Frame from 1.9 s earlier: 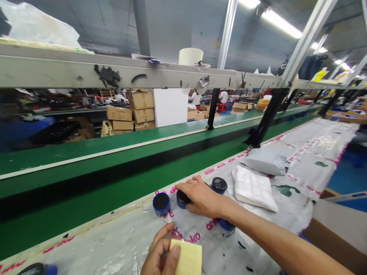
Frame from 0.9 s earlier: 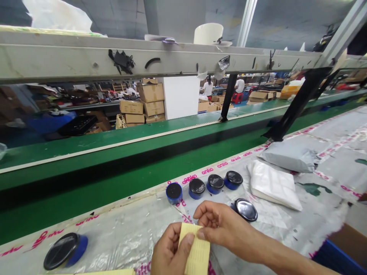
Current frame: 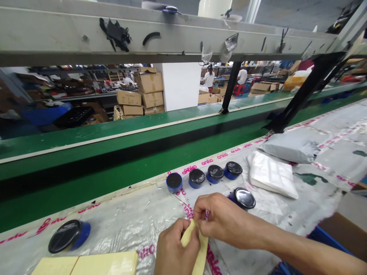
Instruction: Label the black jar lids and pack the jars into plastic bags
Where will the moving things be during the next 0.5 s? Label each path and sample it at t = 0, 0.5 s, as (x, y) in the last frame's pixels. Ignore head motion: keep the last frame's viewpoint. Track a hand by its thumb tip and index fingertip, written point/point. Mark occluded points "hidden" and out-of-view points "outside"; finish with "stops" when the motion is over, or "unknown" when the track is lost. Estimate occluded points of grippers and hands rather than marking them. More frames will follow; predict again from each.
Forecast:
right hand: (206, 226)/(199, 228) (206, 185)/(207, 189)

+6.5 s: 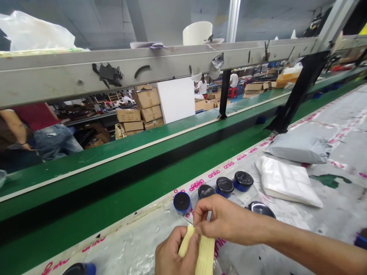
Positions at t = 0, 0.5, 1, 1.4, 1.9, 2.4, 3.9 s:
yellow label sheet: (200, 250) (197, 251) (195, 252) (195, 256) (199, 255) (203, 254) (179, 267)
blue jar with black lid: (182, 203) (182, 203) (182, 206) (181, 219) (185, 218) (186, 218) (171, 230)
right hand: (204, 230)/(198, 231) (200, 213)/(197, 219) (185, 200)/(190, 206) (188, 208)/(195, 217) (190, 209)/(195, 217) (193, 211)/(200, 220) (178, 217)/(183, 226)

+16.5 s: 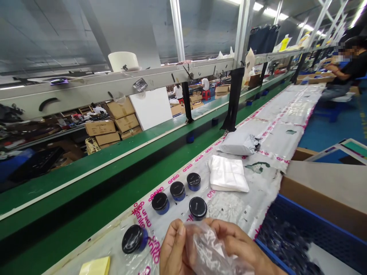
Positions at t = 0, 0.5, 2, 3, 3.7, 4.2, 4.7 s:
blue jar with black lid: (198, 209) (198, 209) (194, 205) (202, 215) (214, 205) (219, 199) (216, 205)
clear plastic bag: (211, 249) (212, 222) (195, 204) (203, 214) (215, 205) (221, 198) (217, 204)
clear plastic bag: hidden hidden hidden hidden hidden (224, 177) (201, 209)
left hand: (187, 222)/(181, 226) (188, 205)/(189, 213) (190, 208)/(188, 205) (202, 220)/(203, 206) (215, 217)/(221, 214) (224, 214)/(228, 202) (205, 209)/(195, 203)
right hand: (216, 245)/(213, 246) (204, 206)/(208, 208) (205, 212)/(199, 202) (225, 184)/(220, 184) (225, 182)/(221, 183) (225, 170)/(224, 172) (194, 203)/(200, 204)

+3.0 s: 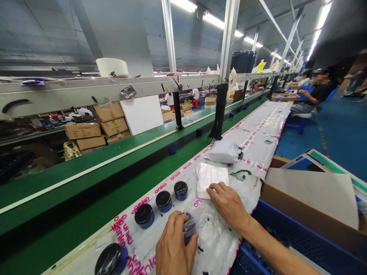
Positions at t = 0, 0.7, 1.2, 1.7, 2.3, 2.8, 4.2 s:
blue jar with black lid: (188, 228) (200, 217) (205, 210) (202, 216) (197, 226) stops
clear plastic bag: (189, 226) (201, 216) (207, 209) (203, 215) (198, 224) stops
clear plastic bag: hidden hidden (210, 186) (185, 223) (100, 244) (106, 249) (101, 246)
left hand: (188, 233)/(189, 218) (201, 229)/(206, 226) (210, 225)/(214, 212) (189, 222)/(180, 215) (74, 269)/(83, 259) outside/(93, 274) outside
right hand: (212, 193)/(207, 194) (211, 192)/(208, 192) (211, 179)/(211, 182) (179, 216)/(185, 216) (124, 233)/(117, 236) (122, 244)/(119, 250) (112, 252)/(118, 254)

